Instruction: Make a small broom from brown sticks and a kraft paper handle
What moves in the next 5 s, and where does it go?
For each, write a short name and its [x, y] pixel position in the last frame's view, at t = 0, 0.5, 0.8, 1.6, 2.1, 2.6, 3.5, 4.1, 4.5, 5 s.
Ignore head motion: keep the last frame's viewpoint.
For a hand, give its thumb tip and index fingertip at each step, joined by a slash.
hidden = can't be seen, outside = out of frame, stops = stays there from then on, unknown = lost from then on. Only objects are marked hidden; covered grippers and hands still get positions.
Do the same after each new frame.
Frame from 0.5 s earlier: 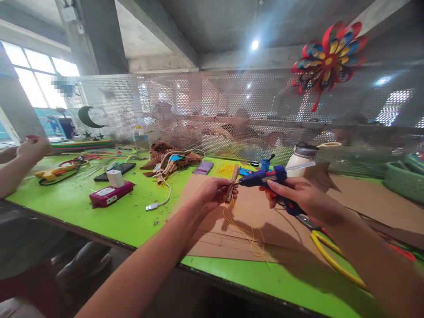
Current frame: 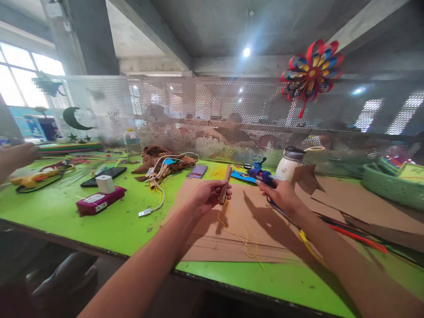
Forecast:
blue hot glue gun: [264, 178] [239, 187] stops
yellow string: [241, 237] [236, 234] [238, 228] [243, 226] [244, 228] [243, 230] [243, 231] stops
left hand: [224, 184]/[230, 187] [222, 181]/[228, 183] [227, 182]/[228, 187] [230, 187]/[235, 187] [233, 191]/[235, 189] [237, 193]/[237, 189] [229, 189]/[230, 190] [226, 188]/[228, 189] [226, 184]/[228, 186] [224, 178]/[229, 185]
right hand: [258, 181]/[260, 189] [245, 192]/[245, 189] [230, 190]/[227, 198] [228, 197]/[233, 204] [230, 197]/[231, 203] [233, 192]/[231, 200] [229, 197]/[227, 200] [228, 200]/[226, 201] [231, 200]/[231, 206] [228, 203]/[227, 207]

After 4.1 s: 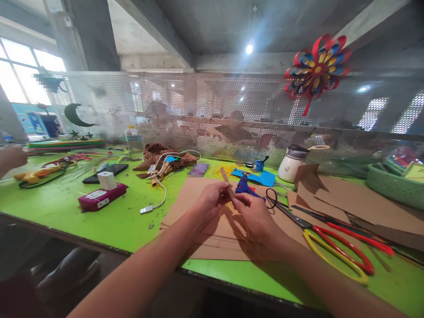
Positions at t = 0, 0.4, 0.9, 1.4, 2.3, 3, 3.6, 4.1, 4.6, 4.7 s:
brown stick bundle with kraft paper: [229, 186] [228, 183] [228, 182] [230, 181] [233, 179] [231, 180] [229, 181] [234, 179] [231, 187] [229, 188]
left hand: [228, 186]/[230, 187] [228, 181]/[230, 184] [226, 176]/[231, 183] [232, 178]/[234, 185] [235, 188]/[238, 182] [235, 185]/[236, 185] [231, 182]/[234, 185] [239, 185]/[242, 187] [233, 181]/[237, 185] [232, 179]/[233, 184]
right hand: [230, 198]/[228, 199] [233, 198]/[233, 204] [230, 201]/[229, 205] [231, 199]/[231, 203] [232, 197]/[233, 204] [231, 199]/[231, 205] [231, 202]/[227, 204] [235, 190]/[233, 201] [233, 196]/[231, 206] [231, 198]/[231, 209]

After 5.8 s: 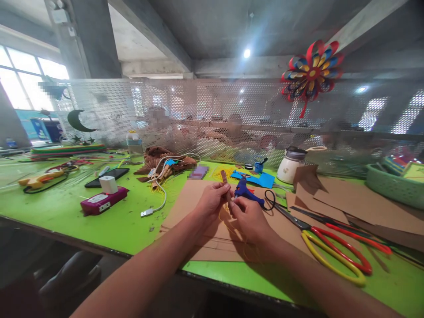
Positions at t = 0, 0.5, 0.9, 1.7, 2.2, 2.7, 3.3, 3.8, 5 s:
brown stick bundle with kraft paper: [227, 191] [224, 189] [215, 185] [217, 189] [233, 212] [228, 205] [209, 179] [196, 175] [223, 152]
yellow string: [244, 240] [243, 240] [239, 219] [242, 233] [254, 240] [251, 240] [252, 242] [253, 245] [213, 259]
left hand: [232, 186]/[230, 190] [226, 182]/[226, 186] [219, 178]/[221, 182] [226, 183]/[232, 187] [249, 215]/[256, 224] [241, 211]/[242, 216] [219, 180]/[222, 192] [204, 167]/[212, 174] [238, 139]/[250, 144]
right hand: [229, 202]/[227, 209] [229, 206]/[224, 205] [237, 195]/[240, 204] [270, 175]/[261, 177] [257, 190]/[241, 189] [259, 193]/[254, 196] [267, 186]/[261, 191] [279, 181]/[269, 176] [262, 192]/[259, 191]

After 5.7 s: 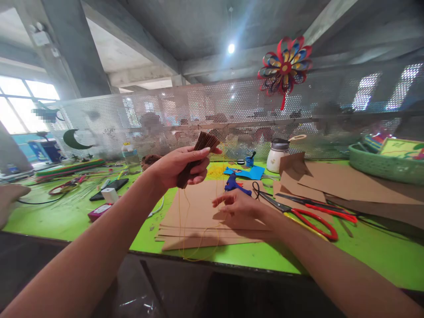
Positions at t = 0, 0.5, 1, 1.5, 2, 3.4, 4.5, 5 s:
brown stick bundle with kraft paper: [197, 159] [191, 161] [186, 225] [190, 244] [196, 247] [215, 264] [198, 260] [162, 245]
yellow string: [199, 247] [199, 245] [215, 241] [215, 241] [225, 218] [228, 225] [234, 229] [212, 259]
left hand: [210, 152]/[222, 154] [201, 150]/[215, 155] [198, 213]/[194, 232] [204, 233]/[196, 253] [209, 234]/[202, 255] [228, 251]/[217, 276] [211, 248]/[212, 275] [180, 224]/[193, 231]
right hand: [221, 211]/[213, 207] [224, 206]/[225, 208] [254, 166]/[254, 171] [256, 168]/[257, 172] [260, 158]/[262, 164] [259, 165]/[262, 165] [262, 168]/[262, 168] [259, 180]/[254, 179]

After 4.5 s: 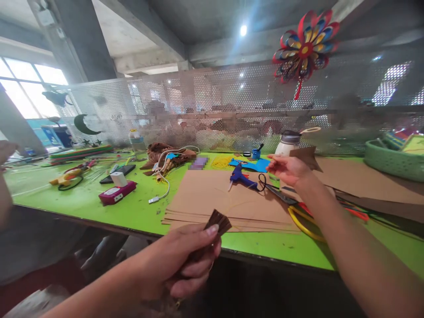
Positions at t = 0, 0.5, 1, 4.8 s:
brown stick bundle with kraft paper: [204, 242] [169, 225] [164, 135] [218, 186]
yellow string: [238, 216] [216, 242] [209, 226] [209, 233]
left hand: [217, 232]/[217, 257] [187, 207]/[199, 214] [178, 106]/[193, 125] [229, 180]/[232, 183]
right hand: [270, 159]/[270, 158] [266, 171]/[260, 170] [248, 181]/[240, 178] [267, 238]/[256, 231]

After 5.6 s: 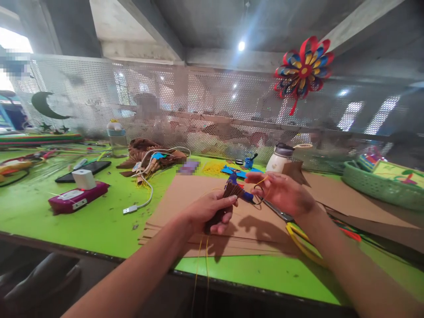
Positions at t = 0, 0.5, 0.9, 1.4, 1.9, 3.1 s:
brown stick bundle with kraft paper: [223, 204] [232, 210] [236, 213] [237, 216] [238, 215] [210, 192]
yellow string: [204, 254] [207, 260] [209, 260] [210, 264] [211, 264] [213, 247]
left hand: [236, 198]/[236, 205] [245, 208]/[243, 215] [249, 213]/[246, 218] [251, 215]/[248, 221] [252, 216]/[248, 221] [215, 180]/[220, 181]
right hand: [269, 176]/[272, 186] [259, 177]/[265, 186] [258, 176]/[267, 186] [259, 179]/[269, 185] [260, 179]/[268, 185] [286, 168]/[283, 169]

